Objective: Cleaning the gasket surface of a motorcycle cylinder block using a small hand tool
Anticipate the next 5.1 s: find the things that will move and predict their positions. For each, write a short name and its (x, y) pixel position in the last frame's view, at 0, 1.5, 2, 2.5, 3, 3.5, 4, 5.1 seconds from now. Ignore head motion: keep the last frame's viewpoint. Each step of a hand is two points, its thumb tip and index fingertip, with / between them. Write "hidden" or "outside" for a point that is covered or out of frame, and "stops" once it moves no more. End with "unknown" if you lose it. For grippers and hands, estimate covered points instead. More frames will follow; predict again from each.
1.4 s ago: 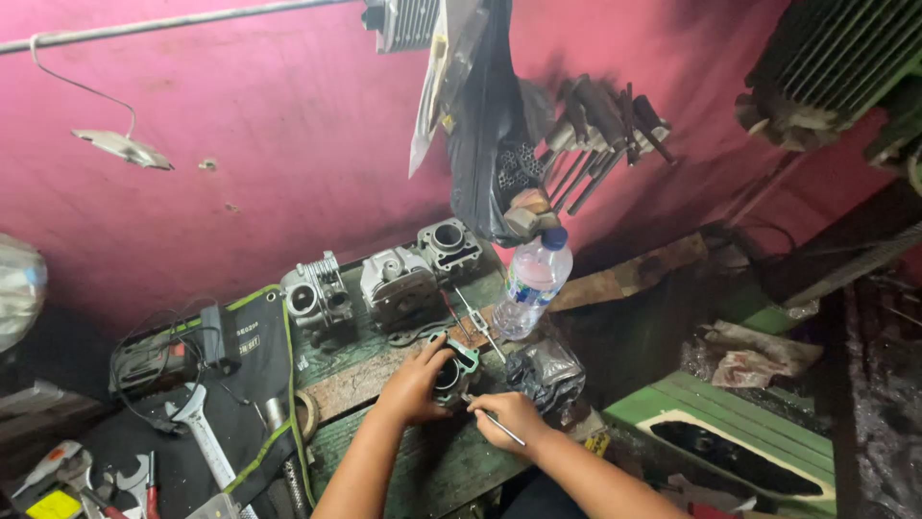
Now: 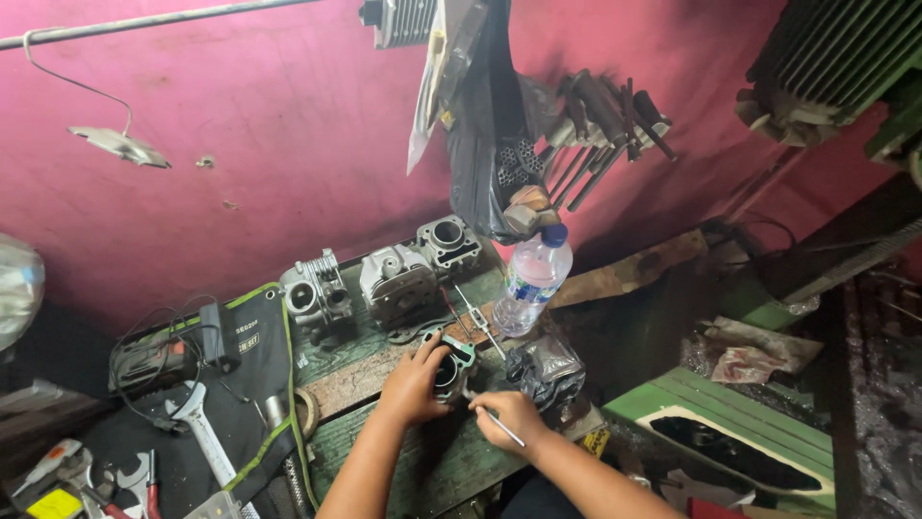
thin metal scraper tool: (496, 421) (498, 410) (495, 411) (497, 409) (499, 398) (497, 400) (494, 400) (487, 407)
left hand: (448, 409)/(449, 350) (449, 409)/(448, 349) (449, 407)/(445, 347) (451, 408)/(445, 348) (451, 411)/(444, 347) (451, 401)/(440, 341) (450, 397)/(426, 344) (447, 398)/(423, 344)
right hand: (479, 410)/(469, 406) (480, 401)/(471, 396) (475, 401)/(466, 395) (479, 398)/(469, 395) (479, 388)/(470, 385) (477, 389)/(470, 375) (470, 388)/(461, 378) (466, 398)/(456, 388)

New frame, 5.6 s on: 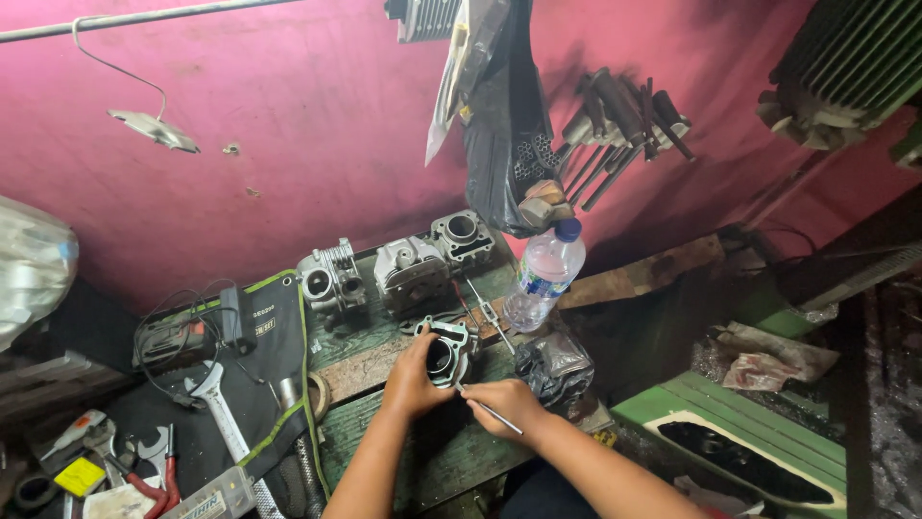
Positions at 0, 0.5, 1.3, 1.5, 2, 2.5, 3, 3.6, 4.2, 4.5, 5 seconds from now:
thin metal scraper tool: (491, 411) (495, 399) (495, 404) (501, 386) (504, 385) (503, 381) (504, 378) (511, 367) (511, 370) (509, 372) (503, 379)
right hand: (471, 403)/(462, 394) (474, 390)/(465, 381) (475, 393)/(467, 384) (484, 375)/(472, 371) (485, 376)/(474, 371) (487, 367)/(477, 361) (484, 372)/(475, 363) (492, 357)/(483, 349) (490, 363)/(482, 358) (487, 363)/(479, 356) (482, 370)/(473, 360)

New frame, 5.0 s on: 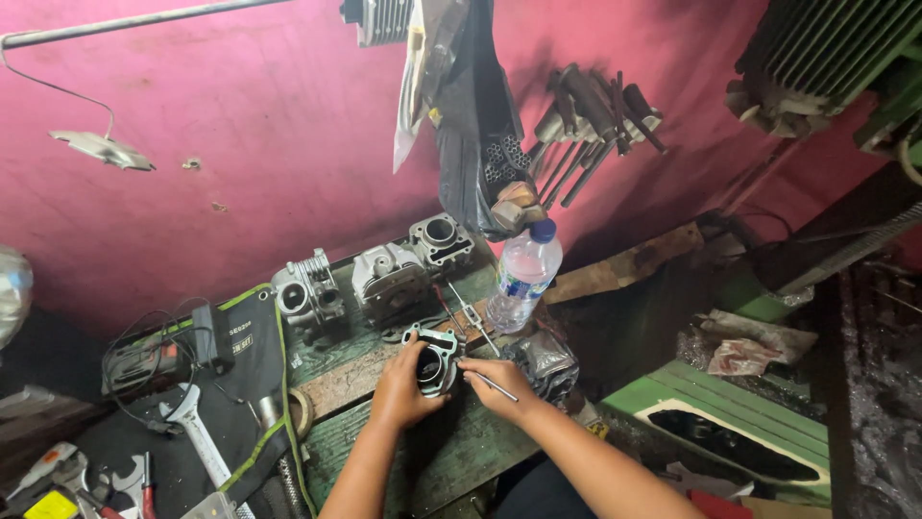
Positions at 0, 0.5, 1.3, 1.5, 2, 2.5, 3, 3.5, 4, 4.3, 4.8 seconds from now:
metal cylinder block with green gasket: (434, 360) (435, 361) (408, 380) (401, 381) (392, 387) stops
thin metal scraper tool: (488, 382) (487, 385) (462, 399) (454, 400) (450, 399) (455, 404) (453, 408) (452, 408) (452, 411) (444, 416) (451, 393)
left hand: (445, 401)/(425, 343) (448, 398)/(430, 343) (421, 418)/(401, 363) (413, 420)/(394, 365) (404, 428)/(384, 369) (408, 426)/(386, 365) stops
right hand: (467, 375)/(458, 364) (466, 371)/(456, 364) (439, 388)/(428, 382) (430, 393)/(419, 388) (427, 399)/(416, 390) (433, 406)/(418, 401) (426, 405)/(417, 406) (426, 405)/(417, 405) (427, 412)/(415, 407) (423, 408)/(411, 401) (427, 390)/(420, 390)

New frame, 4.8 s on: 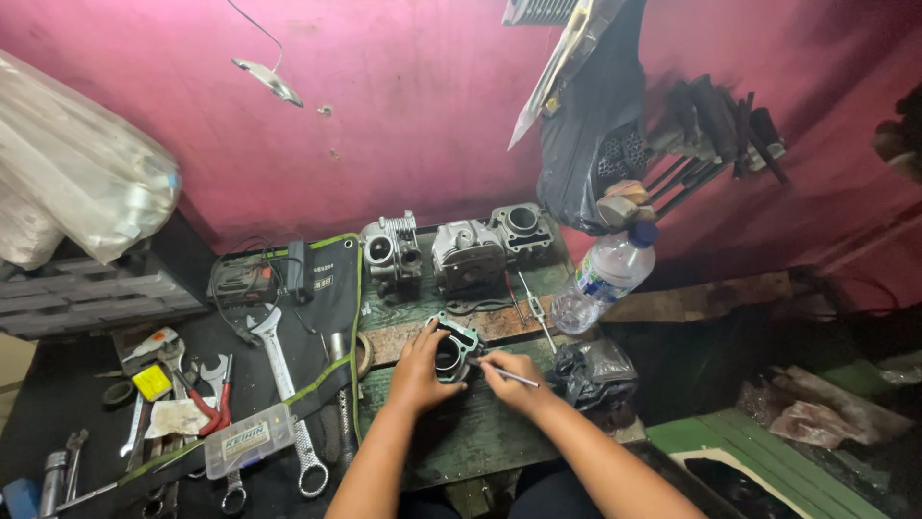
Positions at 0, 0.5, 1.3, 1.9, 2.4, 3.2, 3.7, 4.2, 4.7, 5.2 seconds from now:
thin metal scraper tool: (507, 373) (505, 386) (511, 363) (511, 375) (509, 372) (507, 359) (509, 362) (507, 361) (503, 378) (498, 396)
right hand: (485, 365)/(478, 363) (480, 376)/(473, 374) (485, 354)/(478, 355) (483, 364)/(476, 367) (483, 362)/(475, 365) (482, 352)/(477, 355) (483, 353)/(477, 355) (482, 353)/(477, 353) (478, 373)/(469, 368) (473, 389)/(462, 385)

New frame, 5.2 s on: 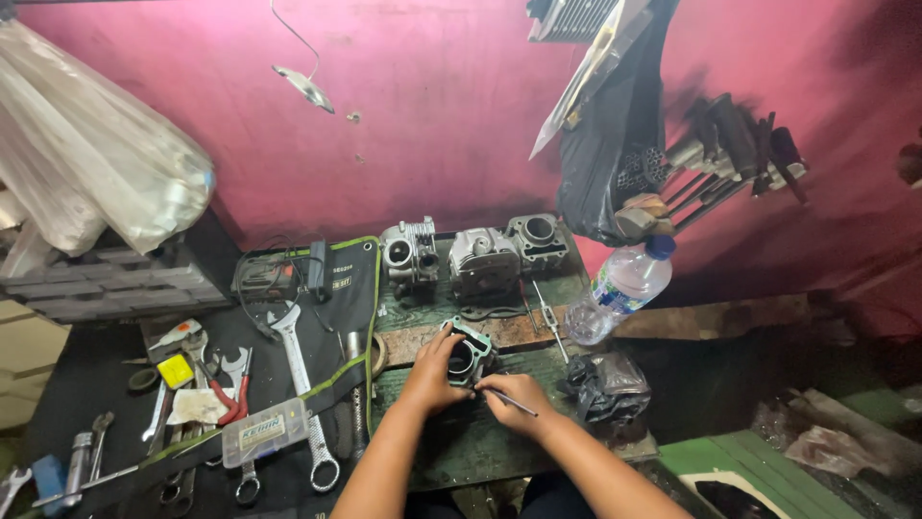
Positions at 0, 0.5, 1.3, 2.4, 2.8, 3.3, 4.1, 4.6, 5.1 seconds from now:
thin metal scraper tool: (510, 401) (513, 394) (513, 387) (510, 380) (511, 374) (510, 376) (508, 384) (513, 374) (511, 375)
right hand: (486, 393)/(474, 389) (490, 384)/(483, 372) (489, 384)/(480, 377) (491, 376)/(483, 371) (491, 370)/(483, 365) (487, 373)/(480, 368) stops

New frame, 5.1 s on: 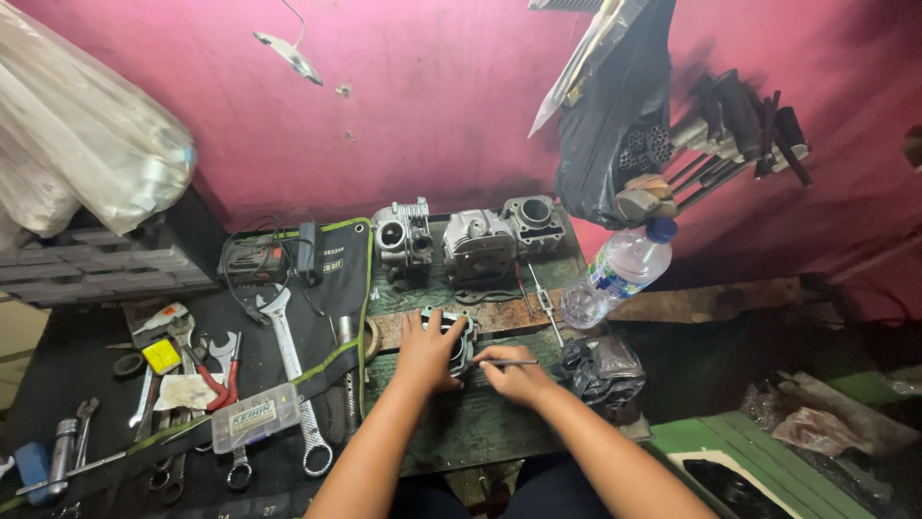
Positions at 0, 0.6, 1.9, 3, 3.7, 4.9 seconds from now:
thin metal scraper tool: (506, 362) (501, 368) (514, 343) stops
right hand: (483, 364)/(475, 360) (477, 370)/(471, 366) (482, 345)/(474, 340) (478, 357)/(473, 358) stops

